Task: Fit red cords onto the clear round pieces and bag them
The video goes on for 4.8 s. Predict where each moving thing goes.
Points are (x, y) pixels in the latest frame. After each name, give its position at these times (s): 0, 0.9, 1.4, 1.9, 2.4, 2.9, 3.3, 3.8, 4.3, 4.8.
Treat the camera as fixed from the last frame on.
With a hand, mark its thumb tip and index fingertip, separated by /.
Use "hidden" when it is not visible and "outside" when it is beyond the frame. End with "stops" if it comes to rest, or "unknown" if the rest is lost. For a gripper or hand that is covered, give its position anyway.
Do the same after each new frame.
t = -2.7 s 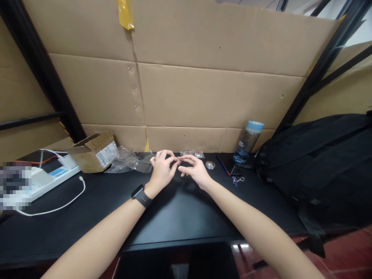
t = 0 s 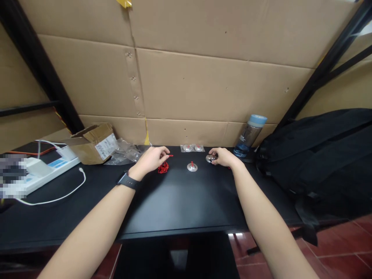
shiny round disc: (211, 157) (210, 156) (209, 157) (210, 156) (210, 156) (209, 149) (183, 155) stops
short red cord piece: (170, 156) (171, 159) (172, 160) (173, 157) (173, 158) (177, 160) (180, 157) stops
left hand: (168, 156)/(169, 155) (169, 158)/(171, 158) (170, 157)/(171, 160) (171, 156)/(170, 159) (172, 157)/(171, 159) (175, 161)/(176, 160) (181, 156)/(180, 158) stops
right hand: (213, 163)/(209, 155) (209, 160)/(207, 152) (208, 158)/(207, 153) (212, 157)/(211, 153) (211, 153)/(211, 150) (207, 154)/(207, 146) (182, 164)/(184, 150) stops

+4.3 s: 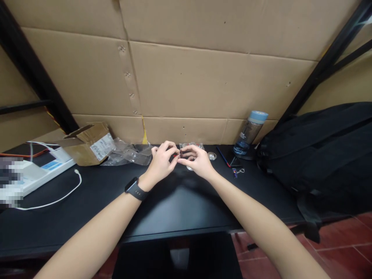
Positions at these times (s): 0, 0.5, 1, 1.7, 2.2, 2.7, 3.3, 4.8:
shiny round disc with red stem: (190, 167) (190, 167) (190, 167) (190, 167) (190, 167) (190, 167) hidden (186, 160)
shiny round disc: (181, 154) (181, 154) (181, 154) (179, 154) (181, 156) (182, 157) (182, 163) (181, 163)
short red cord piece: (178, 156) (178, 155) (179, 154) (178, 154) (181, 156) (182, 155) (183, 162) (179, 159)
left hand: (177, 156)/(178, 156) (178, 155)/(179, 157) (179, 154)/(181, 156) (177, 153)/(177, 159) (181, 155)/(181, 162) (180, 154)/(181, 151) (183, 166)/(184, 165) (179, 159)/(180, 161)
right hand: (178, 161)/(182, 152) (180, 162)/(183, 151) (179, 163)/(182, 152) (183, 158)/(181, 156) (185, 155)/(183, 156) (185, 159)/(185, 161) (188, 159)/(186, 161) (190, 157)/(191, 159)

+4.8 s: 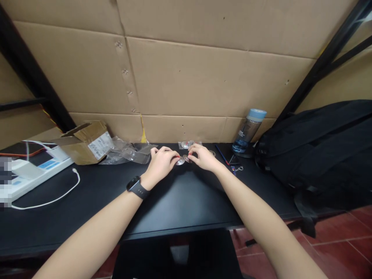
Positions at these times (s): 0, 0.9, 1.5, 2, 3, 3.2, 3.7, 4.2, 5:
shiny round disc with red stem: (186, 159) (181, 151) (181, 157) (187, 153) (199, 145) (199, 145) (199, 149) (202, 154) (202, 159)
shiny round disc: (180, 161) (179, 151) (181, 157) (187, 153) (198, 145) (198, 145) (198, 149) (201, 154) (201, 159)
short red cord piece: (179, 158) (175, 149) (178, 157) (182, 154) (195, 145) (196, 145) (195, 150) (201, 154) hidden
small clear plastic bag: (148, 148) (148, 148) (148, 148) (149, 148) (168, 142) (188, 159) (193, 162) (194, 162) (189, 161)
left hand: (179, 157)/(180, 160) (178, 151)/(178, 151) (179, 156)/(180, 157) (163, 154)/(162, 154) (170, 152)/(175, 149) (182, 163)/(182, 164) (193, 178)/(199, 167) (192, 174)/(188, 173) (187, 173)/(188, 172)
right hand: (190, 156)/(190, 158) (183, 153)/(181, 146) (182, 153)/(180, 151) (186, 153)/(188, 147) (198, 144)/(199, 139) (199, 144)/(201, 139) (198, 150)/(196, 144) (201, 160)/(197, 155) (201, 166)/(196, 159)

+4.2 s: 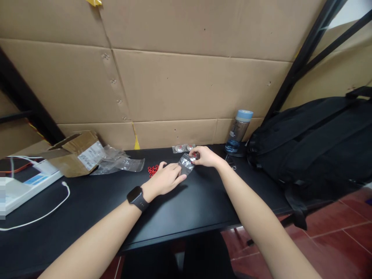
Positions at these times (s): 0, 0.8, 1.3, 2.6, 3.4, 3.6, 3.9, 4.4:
shiny round disc with red stem: (195, 156) (194, 160) (191, 165) (183, 160) (190, 159) (188, 158) stops
shiny round disc: (194, 156) (194, 160) (191, 165) (183, 160) (189, 159) (187, 158) stops
small clear plastic bag: (186, 164) (182, 164) (181, 165) (179, 166) (182, 165) (180, 164) (178, 161) (177, 157)
left hand: (186, 176)/(182, 176) (181, 176)/(182, 175) (184, 180)/(190, 171) (182, 188)/(188, 177) (172, 165)/(177, 161) (174, 164)/(175, 164) (172, 162)/(172, 164) (169, 161)/(172, 158)
right hand: (194, 162)/(191, 157) (195, 168)/(189, 161) (195, 170)/(187, 164) (180, 165)/(180, 157) (192, 162)/(186, 157) (188, 166)/(184, 159) (183, 164)/(183, 161) (186, 159)/(186, 161)

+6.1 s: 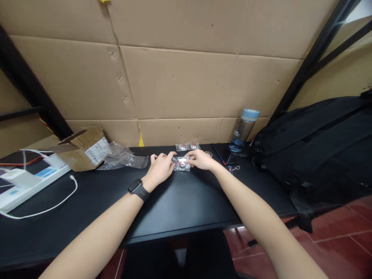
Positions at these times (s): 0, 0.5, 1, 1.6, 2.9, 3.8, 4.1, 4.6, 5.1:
shiny round disc with red stem: (183, 164) (185, 161) (183, 160) (183, 159) (171, 148) stops
shiny round disc: (182, 164) (184, 161) (182, 160) (182, 159) (170, 148) stops
small clear plastic bag: (182, 164) (181, 161) (179, 160) (179, 159) (169, 148) stops
shiny round disc: (208, 154) (208, 154) (208, 154) (208, 154) (207, 156) (198, 154) (184, 152) (179, 155) (178, 155)
short red cord piece: hidden hidden hidden hidden (159, 161) (169, 164) (176, 157) stops
left hand: (174, 163)/(177, 156) (181, 172)/(188, 165) (182, 172)/(186, 163) (182, 171)/(185, 161) (161, 161)/(161, 161) (168, 163)/(168, 166) (176, 158)/(176, 155) stops
right hand: (186, 162)/(184, 160) (190, 162)/(188, 159) (193, 166)/(184, 167) (194, 168)/(183, 166) (208, 161)/(204, 154) (200, 161)/(194, 151) (185, 161)/(182, 148) (179, 164)/(176, 149) (177, 163)/(180, 153)

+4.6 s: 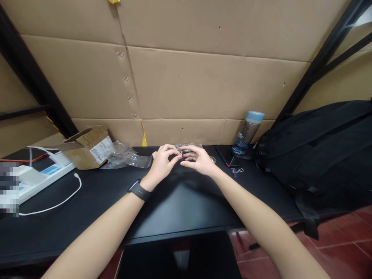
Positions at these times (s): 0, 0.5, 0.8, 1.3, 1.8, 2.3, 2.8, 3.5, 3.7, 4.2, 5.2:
shiny round disc: (183, 156) (181, 156) (184, 157) (182, 157) (184, 160) (185, 167) (190, 170) stops
short red cord piece: (180, 157) (180, 157) (181, 157) (181, 158) (182, 161) (187, 164) (190, 168) stops
shiny round disc: (213, 160) (213, 160) (213, 160) (213, 160) (213, 160) (213, 160) (208, 158) (209, 157) (197, 151) (181, 154) (180, 154)
left hand: (180, 156)/(180, 157) (179, 156)/(180, 157) (181, 156)/(181, 157) (181, 159)/(181, 160) (186, 168)/(185, 156) (178, 159)/(178, 158) (170, 164)/(167, 167) (174, 158)/(176, 155) (179, 157)/(180, 158) stops
right hand: (182, 165)/(180, 150) (181, 165)/(184, 154) (185, 156)/(183, 161) (184, 160)/(185, 162) (185, 161)/(186, 163) (189, 164)/(191, 166) (207, 163)/(203, 157) (210, 163)/(203, 155) (195, 158)/(192, 148) (180, 164)/(182, 152) (179, 164)/(182, 154)

